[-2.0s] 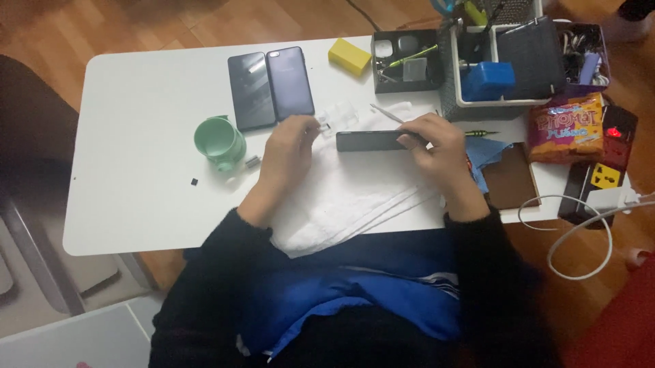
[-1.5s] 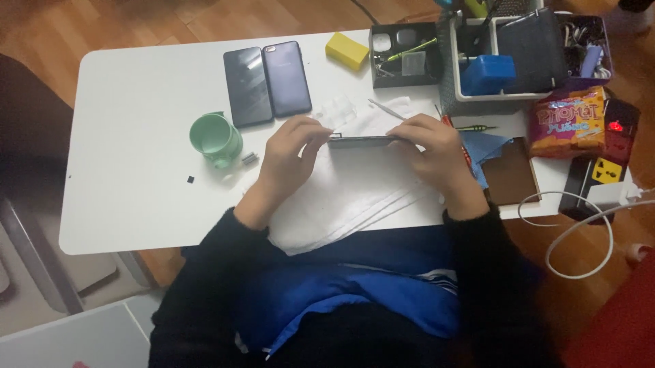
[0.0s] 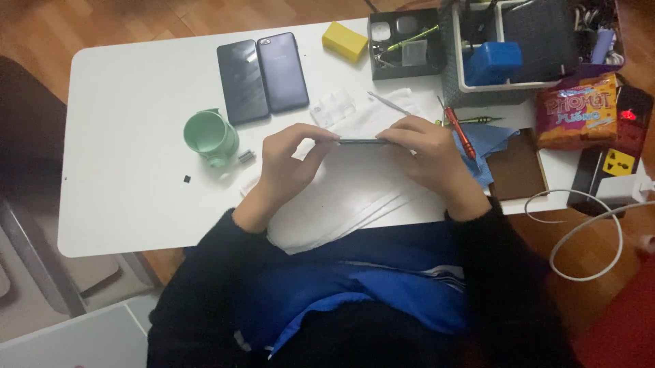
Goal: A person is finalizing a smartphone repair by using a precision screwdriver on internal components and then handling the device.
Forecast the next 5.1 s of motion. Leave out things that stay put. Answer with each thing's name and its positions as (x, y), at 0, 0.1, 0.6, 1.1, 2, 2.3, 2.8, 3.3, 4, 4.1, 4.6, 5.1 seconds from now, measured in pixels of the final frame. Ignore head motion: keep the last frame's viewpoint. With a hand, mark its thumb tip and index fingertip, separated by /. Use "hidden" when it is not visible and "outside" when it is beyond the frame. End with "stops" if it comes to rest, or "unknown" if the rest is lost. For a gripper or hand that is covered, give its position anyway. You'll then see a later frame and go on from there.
left hand: (330, 140)/(335, 134) (332, 139)/(333, 133) (333, 138)/(333, 134) (336, 140)/(339, 142) (335, 137)/(340, 140) (330, 137)/(336, 142) (335, 143)/(333, 141) (328, 148)/(329, 158) (320, 145)/(326, 157) (317, 143)/(326, 156) (319, 151)/(328, 150) (333, 146)/(340, 108)
right hand: (386, 139)/(378, 136) (386, 138)/(376, 135) (385, 138)/(377, 136) (387, 139)/(377, 136) (386, 137)/(376, 137) (385, 136)/(379, 134) (401, 127)/(390, 120) (393, 133)/(378, 134) (394, 143)/(374, 146) (395, 144)/(377, 148) (390, 141)/(375, 144) (393, 147)/(380, 157)

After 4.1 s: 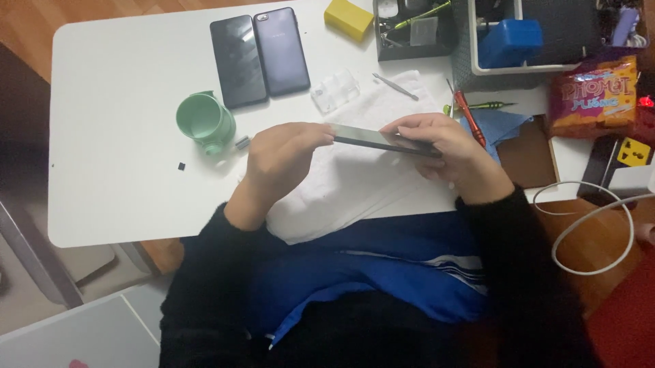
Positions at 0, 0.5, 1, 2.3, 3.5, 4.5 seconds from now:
black smartphone with working screen: (382, 141) (377, 139) (381, 132) (368, 121) (347, 117) (307, 65)
left hand: (321, 129)/(330, 143) (323, 138)/(332, 136) (337, 132)/(346, 91) (317, 115)/(320, 96) (317, 113)/(301, 75) (230, 24)/(337, 20)
right hand: (402, 131)/(383, 134) (397, 127)/(380, 129) (400, 133)/(386, 144) (391, 118)/(387, 137) (374, 148)/(366, 159) (308, 120)/(280, 80)

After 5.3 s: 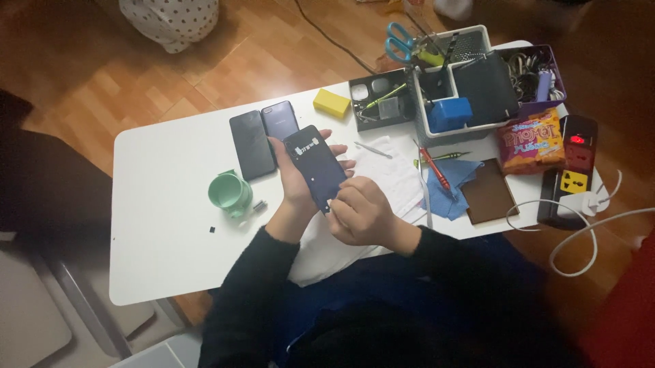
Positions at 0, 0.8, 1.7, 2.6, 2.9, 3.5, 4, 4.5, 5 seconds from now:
black smartphone with working screen: (318, 169) (291, 161) (319, 118) (300, 120) (295, 118) (299, 121) stops
purple-backed smartphone: (281, 125) (281, 125) (281, 125) (281, 125) (281, 125) (281, 125) (281, 125) (271, 138) (274, 135)
left hand: (275, 144)/(330, 132) (244, 147)/(295, 126) (293, 133)/(297, 131) (290, 150)/(277, 131) (286, 148)/(276, 129) (290, 149)/(281, 130) (293, 151)/(283, 133) (285, 150)/(283, 132) (277, 139)/(262, 97)
right hand: (331, 215)/(332, 208) (306, 195)/(296, 183) (319, 153)/(319, 113) (287, 148)/(300, 119) (293, 142)/(295, 120) (295, 144)/(297, 123) stops

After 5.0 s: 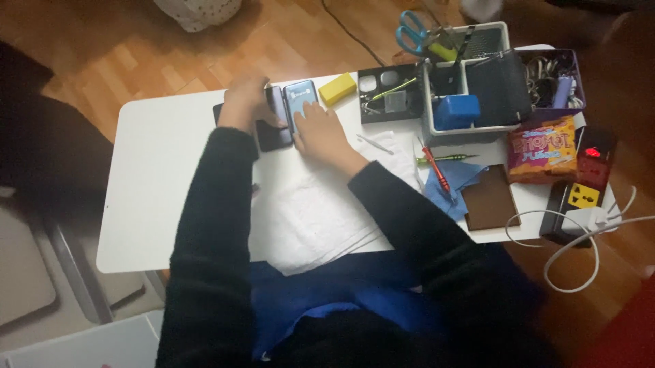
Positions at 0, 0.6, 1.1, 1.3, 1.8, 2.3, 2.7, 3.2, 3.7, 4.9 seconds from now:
purple-backed smartphone: (272, 119) (284, 104) (289, 88) (291, 84) (285, 60) (292, 97) (326, 228) (306, 230) (303, 233) (288, 236)
metal tweezers: (417, 170) (417, 170) (417, 170) (417, 170) (417, 170) (417, 170) (417, 170) (420, 172) (423, 173) (386, 124)
left hand: (278, 125)/(268, 82) (278, 119)/(276, 86) (280, 106)/(273, 77) (278, 105)/(269, 76) (266, 70)/(249, 53) (237, 107)/(220, 96) (351, 189)/(345, 187) (355, 201)/(346, 172) (353, 202)/(346, 173) (348, 163)/(351, 158)
right hand: (295, 134)/(296, 114) (297, 131)/(301, 117) (297, 129)/(301, 118) (298, 129)/(302, 117) (300, 130)/(302, 118) (306, 136)/(304, 120) (316, 112)/(304, 97) (392, 133)/(398, 131) (422, 190)/(432, 188) (352, 139)/(348, 147)

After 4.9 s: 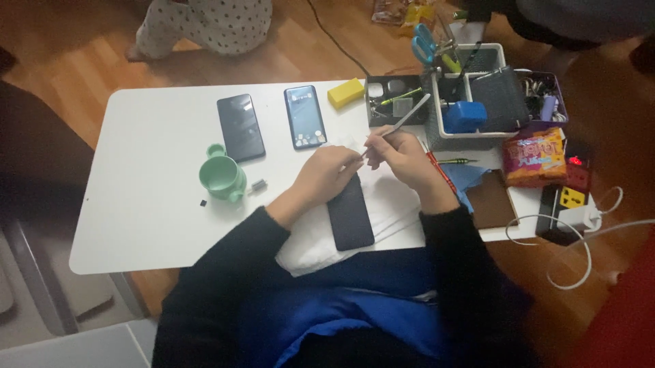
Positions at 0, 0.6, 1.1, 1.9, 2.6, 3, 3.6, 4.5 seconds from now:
purple-backed smartphone: (349, 209) (349, 208) (350, 209) (349, 209) (350, 208) (350, 208) (349, 209) (344, 186)
metal tweezers: (399, 124) (400, 129) (384, 133) (366, 134) (374, 134) (369, 136) (377, 134) (414, 135)
left hand: (359, 161)/(362, 157) (357, 179)/(356, 164) (353, 199)/(346, 170) (351, 198)/(344, 172) (353, 198)/(346, 171) (352, 198)/(346, 171) (353, 198)/(346, 170) (353, 167)/(352, 141)
right hand: (368, 136)/(361, 145) (368, 144)/(366, 149) (363, 159)/(355, 154) (361, 162)/(353, 156) (361, 158)/(356, 155) (361, 161)/(352, 158) (361, 156)/(355, 155) (372, 138)/(369, 142)

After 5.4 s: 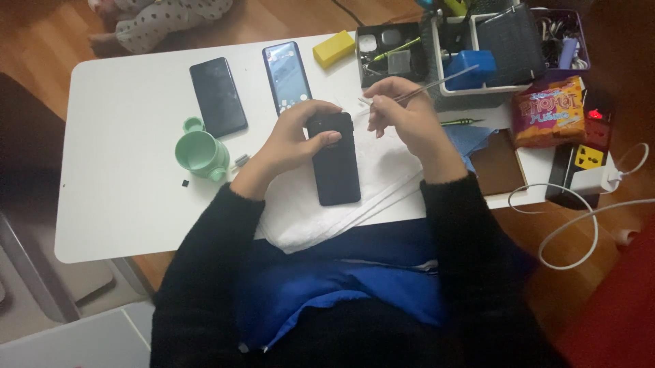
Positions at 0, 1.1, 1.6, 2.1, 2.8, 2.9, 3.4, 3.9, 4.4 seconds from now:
metal tweezers: (420, 91) (414, 94) (391, 96) (400, 76) (385, 85) (377, 89) (374, 87) (388, 84) (385, 82)
left hand: (340, 133)/(340, 106) (347, 142)/(349, 120) (353, 135)/(352, 142) (359, 163)/(348, 118) (363, 151)/(351, 134) (356, 144)/(344, 148) (357, 143)/(343, 146) (354, 189)/(351, 126) (357, 191)/(355, 124)
right hand: (370, 100)/(364, 96) (374, 114)/(372, 106) (351, 124)/(355, 116) (373, 90)/(373, 95) (364, 95)/(358, 99) (358, 101)/(351, 110) (358, 100)/(358, 98) (371, 93)/(368, 93) (371, 91)/(367, 93)

